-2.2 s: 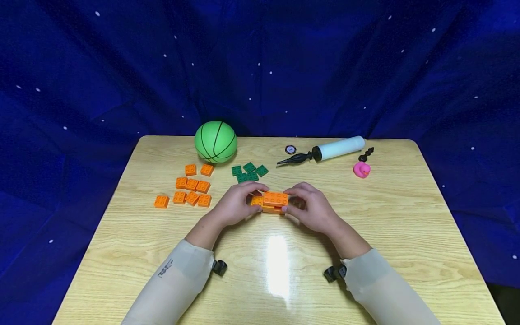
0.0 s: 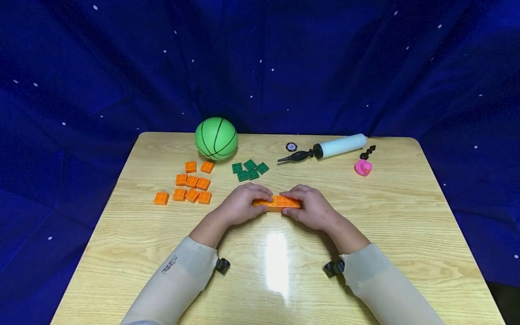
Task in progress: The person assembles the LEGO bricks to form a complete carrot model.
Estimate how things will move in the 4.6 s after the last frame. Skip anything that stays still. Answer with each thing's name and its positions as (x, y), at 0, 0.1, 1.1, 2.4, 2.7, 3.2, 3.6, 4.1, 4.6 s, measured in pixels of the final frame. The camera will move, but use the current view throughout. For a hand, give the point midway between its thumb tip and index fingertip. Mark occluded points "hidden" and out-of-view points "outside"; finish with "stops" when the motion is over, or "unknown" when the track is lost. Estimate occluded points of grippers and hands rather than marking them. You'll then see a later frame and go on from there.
left hand: (273, 203) (273, 203) (273, 202) (221, 191) (207, 192) (185, 193) (175, 195) stops

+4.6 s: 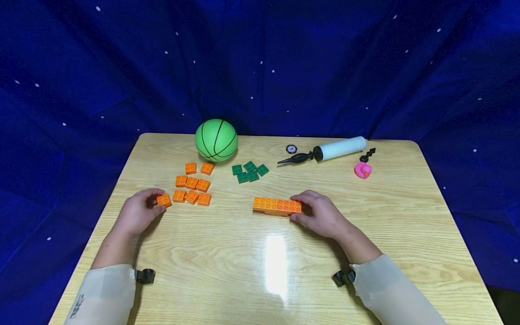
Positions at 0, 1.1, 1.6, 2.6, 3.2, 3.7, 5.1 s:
small square orange LEGO brick: (164, 200) (182, 194) (200, 192) (231, 193) (249, 202) (254, 203) (255, 203)
left hand: (171, 198) (190, 194) (207, 193) (237, 194) (254, 199) (259, 202) (261, 201)

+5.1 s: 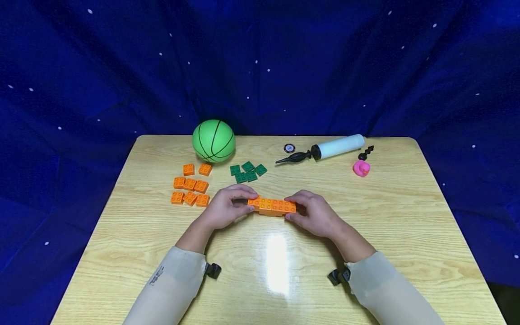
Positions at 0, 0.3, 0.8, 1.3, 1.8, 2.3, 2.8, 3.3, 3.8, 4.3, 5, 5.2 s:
small square orange LEGO brick: (177, 198) (177, 198) (177, 198) (177, 198) (177, 198) (177, 198) (177, 198) (176, 198) (177, 197) (175, 195) (191, 192) (196, 190)
left hand: (259, 202) (257, 204) (255, 202) (240, 199) (223, 194) (205, 192) (193, 193) (189, 195) (187, 195) (186, 193) (201, 191) (206, 189)

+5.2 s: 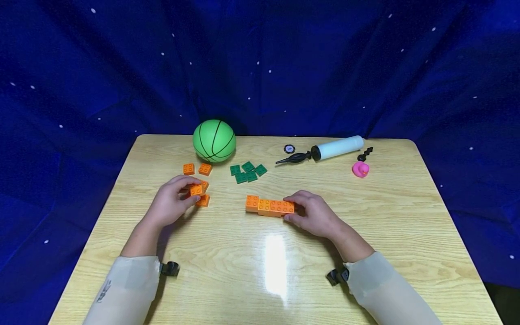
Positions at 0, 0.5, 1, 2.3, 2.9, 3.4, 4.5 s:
small square orange LEGO brick: (197, 190) (214, 190) (233, 190) (277, 200) (284, 203) stops
left hand: (206, 189) (223, 190) (241, 191) (282, 201) (289, 203) stops

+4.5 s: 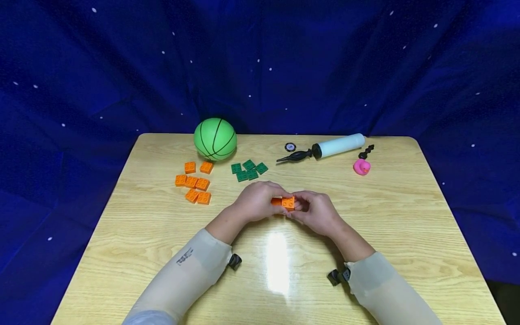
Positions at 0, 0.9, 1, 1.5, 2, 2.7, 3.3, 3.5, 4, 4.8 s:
left hand: (291, 202) (277, 198) (274, 198) (261, 197) (244, 195) (216, 192) (202, 192) (202, 193) (200, 191) (197, 188)

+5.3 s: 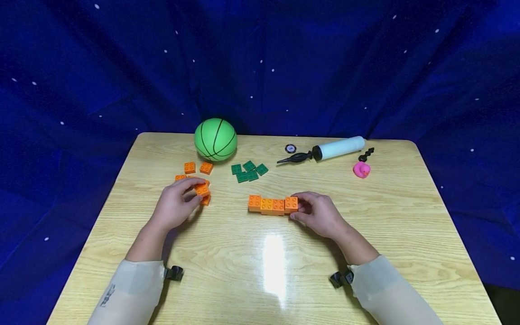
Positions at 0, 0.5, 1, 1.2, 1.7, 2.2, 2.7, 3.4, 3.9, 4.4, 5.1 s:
small square orange LEGO brick: (202, 190) (223, 188) (239, 188) (246, 190) (262, 195) (273, 199) (278, 201) stops
left hand: (209, 188) (229, 187) (244, 188) (252, 190) (268, 195) (278, 198) (282, 199) stops

